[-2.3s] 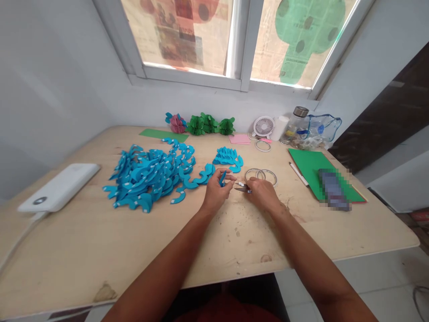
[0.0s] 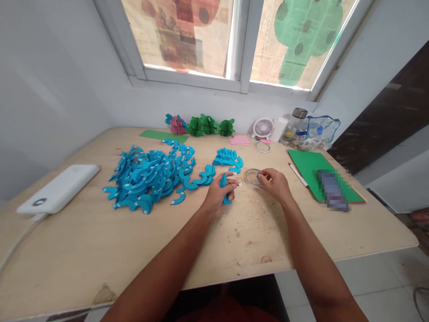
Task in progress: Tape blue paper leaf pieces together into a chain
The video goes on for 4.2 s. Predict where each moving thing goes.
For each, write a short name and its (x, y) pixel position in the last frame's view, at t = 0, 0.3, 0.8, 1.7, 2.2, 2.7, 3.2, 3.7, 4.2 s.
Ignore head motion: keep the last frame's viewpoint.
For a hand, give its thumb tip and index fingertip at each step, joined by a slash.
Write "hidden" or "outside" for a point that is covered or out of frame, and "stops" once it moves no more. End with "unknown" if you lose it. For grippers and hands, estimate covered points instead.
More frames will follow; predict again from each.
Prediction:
short chain of blue paper leaves: (225, 188) (225, 188) (226, 188) (234, 188) (234, 188) (236, 188) (239, 196) (235, 194) (233, 192)
left hand: (239, 185)/(234, 175) (239, 185)/(234, 175) (239, 186)/(234, 175) (242, 192)/(236, 168) (243, 191)/(234, 168) (245, 190)/(233, 167) (242, 189)/(235, 168) (239, 186)/(228, 168) (236, 184)/(225, 169)
right hand: (259, 176)/(259, 178) (244, 184)/(243, 186) (240, 188)/(245, 190) (239, 186)/(239, 172) (240, 184)/(241, 171) (240, 185)/(240, 171) (242, 184)/(242, 171) (244, 181)/(243, 171) (240, 183)/(236, 183)

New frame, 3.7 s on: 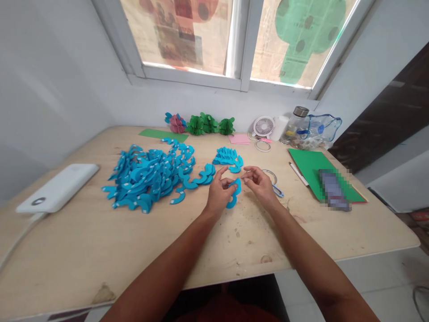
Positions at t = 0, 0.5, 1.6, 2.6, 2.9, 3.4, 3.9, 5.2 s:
short chain of blue paper leaves: (235, 193) (233, 192) (232, 192) (240, 198) (241, 198) (234, 191) (229, 188) (233, 184)
left hand: (239, 185)/(228, 167) (236, 183)/(225, 168) (234, 182)/(224, 167) (248, 189)/(242, 173) (248, 190)/(245, 176) (239, 183)/(231, 169) (231, 178)/(219, 167) (238, 185)/(227, 168)
right hand: (244, 180)/(243, 171) (240, 183)/(236, 182) (239, 184)/(234, 183) (248, 176)/(245, 176) (247, 177)/(247, 178) (249, 176)/(248, 178) (234, 192)/(230, 196) (240, 185)/(239, 187)

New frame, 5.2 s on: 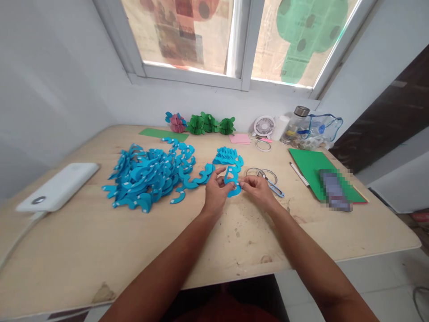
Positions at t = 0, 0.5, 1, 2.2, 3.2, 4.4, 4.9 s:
large pile of blue paper leaves: (148, 175) (148, 175) (148, 175) (148, 175) (148, 175) (128, 176) (131, 176)
left hand: (238, 184)/(228, 168) (238, 185)/(229, 167) (236, 185)/(229, 166) (233, 176)/(224, 164) (226, 177)/(216, 162) (160, 175)/(151, 159) (201, 184)/(201, 167)
right hand: (241, 184)/(240, 187) (240, 184)/(241, 189) (240, 185)/(240, 189) (242, 182)/(243, 184) (236, 185)/(238, 189) (254, 175)/(250, 173) (255, 176)/(251, 173)

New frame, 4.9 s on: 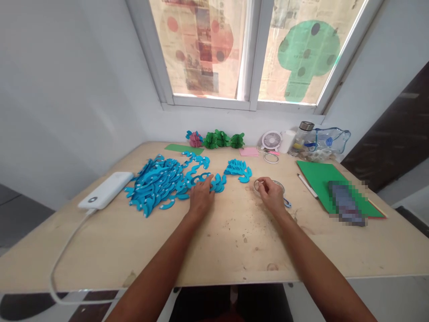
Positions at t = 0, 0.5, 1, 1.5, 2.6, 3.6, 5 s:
short chain of blue paper leaves: hidden hidden (217, 184) (217, 183) (241, 194) (244, 211) (237, 201)
left hand: (213, 191)/(213, 176) (204, 181)/(201, 167) (212, 192)/(213, 176) (212, 189)/(208, 173) (236, 194)/(231, 176) (246, 205)/(245, 188) (236, 197)/(231, 180)
right hand: (261, 185)/(257, 182) (260, 185)/(257, 183) (258, 186)/(254, 183) (256, 187)/(253, 184) (245, 191)/(247, 200) (246, 190)/(245, 192) (245, 191)/(245, 194)

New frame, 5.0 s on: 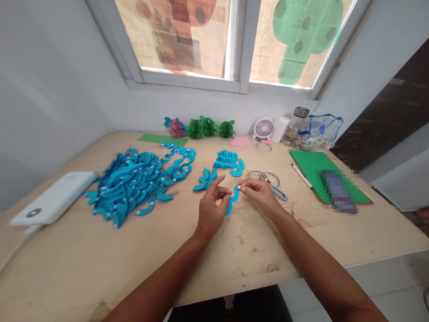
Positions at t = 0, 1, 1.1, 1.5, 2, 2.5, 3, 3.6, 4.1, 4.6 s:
short chain of blue paper leaves: (232, 200) (232, 208) (233, 208) (233, 208) (233, 207) (232, 209) (235, 208) (238, 209) (238, 209) (232, 209)
left hand: (230, 196)/(224, 177) (236, 196)/(234, 198) (236, 196)/(235, 197) (237, 197)/(235, 197) (235, 197)/(234, 199) (234, 197)/(233, 199) (235, 196)/(236, 198) (235, 197)/(236, 200) (234, 197)/(235, 199) (232, 196)/(232, 200)
right hand: (241, 188)/(240, 192) (238, 195)/(239, 198) (238, 195)/(239, 198) (239, 196)/(240, 198) (238, 196)/(239, 200) (238, 193)/(239, 199) (238, 194)/(239, 198) (238, 195)/(239, 199) (238, 195)/(238, 200) (236, 197)/(236, 201)

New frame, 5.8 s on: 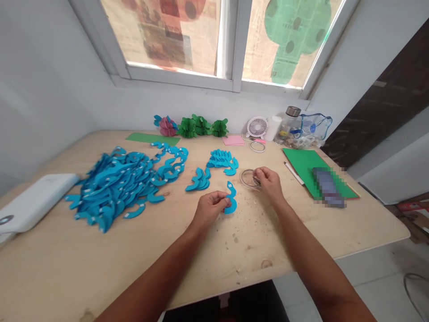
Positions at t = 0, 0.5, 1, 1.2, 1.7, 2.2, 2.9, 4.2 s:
right hand: (256, 172)/(252, 177) (264, 179)/(262, 179) (262, 179)/(262, 181) (263, 177)/(263, 178) (246, 184)/(247, 185) (232, 200)/(233, 202) stops

